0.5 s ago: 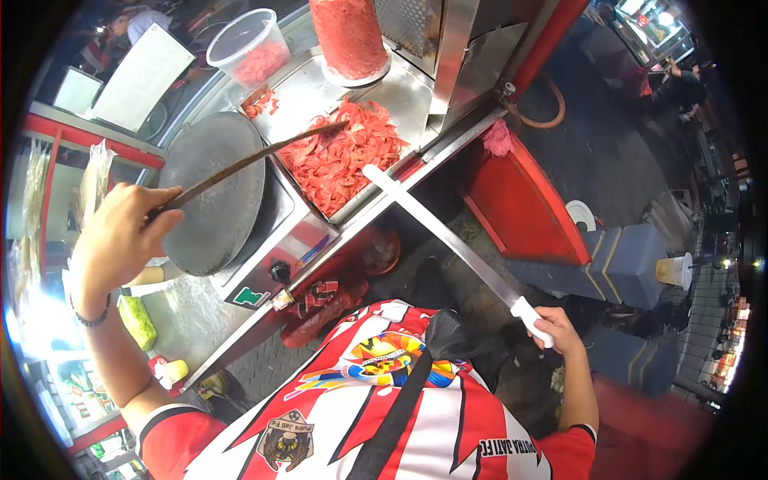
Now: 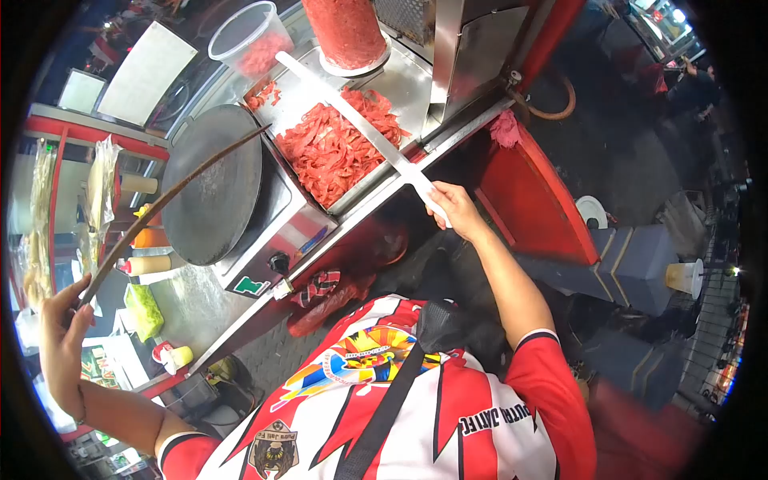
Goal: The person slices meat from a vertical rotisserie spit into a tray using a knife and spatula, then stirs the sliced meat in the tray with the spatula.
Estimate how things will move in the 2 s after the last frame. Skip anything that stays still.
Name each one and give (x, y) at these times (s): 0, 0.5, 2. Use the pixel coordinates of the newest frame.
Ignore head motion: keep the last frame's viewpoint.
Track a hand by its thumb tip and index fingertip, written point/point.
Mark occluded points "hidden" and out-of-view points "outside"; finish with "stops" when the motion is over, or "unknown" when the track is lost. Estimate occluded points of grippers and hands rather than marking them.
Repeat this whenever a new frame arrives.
long knife with white handle: (367, 130) (468, 254) (382, 214)
long wooden spatula: (168, 197) (191, 200) (244, 142)
left hand: (85, 312)/(79, 288) (103, 279)/(100, 236) (224, 229)/(194, 186)
right hand: (431, 195)/(430, 208) (536, 308)/(531, 313) (428, 174)/(430, 158)

